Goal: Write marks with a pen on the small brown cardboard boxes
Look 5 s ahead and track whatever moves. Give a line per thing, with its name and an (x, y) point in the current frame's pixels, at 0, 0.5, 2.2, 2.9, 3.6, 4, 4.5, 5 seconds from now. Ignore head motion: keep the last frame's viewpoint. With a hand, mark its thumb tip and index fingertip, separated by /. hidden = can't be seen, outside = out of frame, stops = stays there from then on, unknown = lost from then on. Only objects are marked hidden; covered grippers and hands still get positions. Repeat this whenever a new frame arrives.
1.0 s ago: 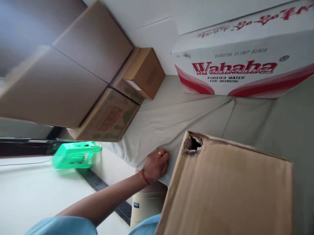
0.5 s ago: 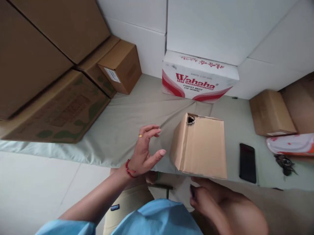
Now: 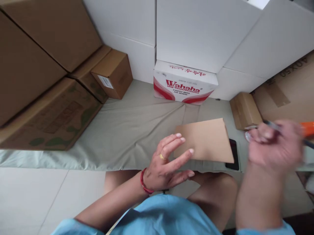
small brown cardboard box with torn corner: (204, 142) (191, 141) (177, 147) (178, 150) stops
black and clear pen: (203, 167) (243, 120) (177, 132) (174, 126) (174, 124) (179, 121) (172, 123) (175, 121)
left hand: (192, 176)/(195, 154) (198, 172)/(192, 137) (156, 148)/(153, 127) (161, 147)/(156, 127) stops

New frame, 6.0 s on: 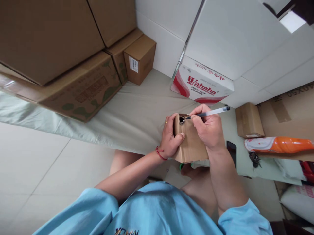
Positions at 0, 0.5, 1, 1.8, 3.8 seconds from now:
small brown cardboard box with torn corner: (191, 141) (191, 141) (191, 141) (190, 141) (195, 161)
black and clear pen: (207, 114) (208, 115) (206, 112) (204, 115) (215, 158)
left hand: (183, 134)/(179, 115) (184, 134)/(179, 115) (184, 134)/(180, 116) (184, 134)/(180, 116) (193, 149)/(180, 135)
right hand: (192, 116)/(191, 119) (193, 116)/(192, 120) (192, 110)/(192, 118) (188, 114)/(188, 120) (210, 160)/(209, 152)

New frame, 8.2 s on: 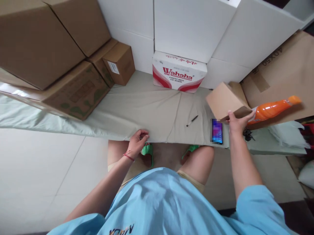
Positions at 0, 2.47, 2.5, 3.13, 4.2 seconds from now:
small brown cardboard box with torn corner: (227, 102) (229, 95) stops
flat brown cardboard box with label and round hole: (119, 63) (126, 62) (126, 62) (151, 113) (169, 132)
left hand: (149, 135)/(147, 134) (130, 63)/(116, 56) (129, 64)/(115, 57) (134, 104)/(125, 106) (155, 131)/(158, 130)
right hand: (228, 112)/(251, 108) (179, 133)/(176, 131) (179, 133)/(176, 131) (183, 128)/(180, 125) (183, 153)/(186, 135)

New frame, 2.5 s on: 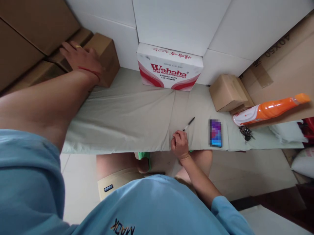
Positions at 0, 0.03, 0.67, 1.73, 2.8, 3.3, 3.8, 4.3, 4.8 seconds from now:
black and clear pen: (189, 123) (189, 123) (189, 123) (189, 123) (189, 123) (189, 123) (189, 123) (191, 122) (206, 121)
flat brown cardboard box with label and round hole: (102, 59) (102, 59) (138, 126) (162, 142) (178, 149) (170, 152) (154, 146) (168, 134) (165, 130)
left hand: (108, 59)/(89, 51) (108, 61)/(89, 53) (114, 116)/(106, 117) (146, 143)/(151, 138) (147, 172)/(152, 149) (145, 173)/(142, 143) (133, 157)/(135, 149) (150, 140)/(150, 133) (156, 145)/(148, 126)
right hand: (175, 138)/(171, 136) (175, 138)/(171, 136) (179, 135)/(176, 131) (178, 175)/(181, 152) (198, 160)/(199, 144) (196, 168)/(199, 156) (189, 152)/(182, 147) (194, 124)/(192, 121) (198, 117)/(202, 121)

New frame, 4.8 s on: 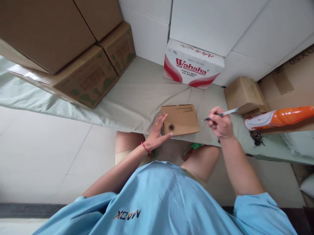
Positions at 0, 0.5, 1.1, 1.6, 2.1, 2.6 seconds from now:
black and clear pen: (221, 114) (184, 122) (177, 126) stops
right hand: (214, 111)/(217, 115) (175, 124)/(175, 126) (173, 128)/(172, 130) (173, 124)/(172, 127) (175, 124)/(176, 126) (175, 125)/(178, 128)

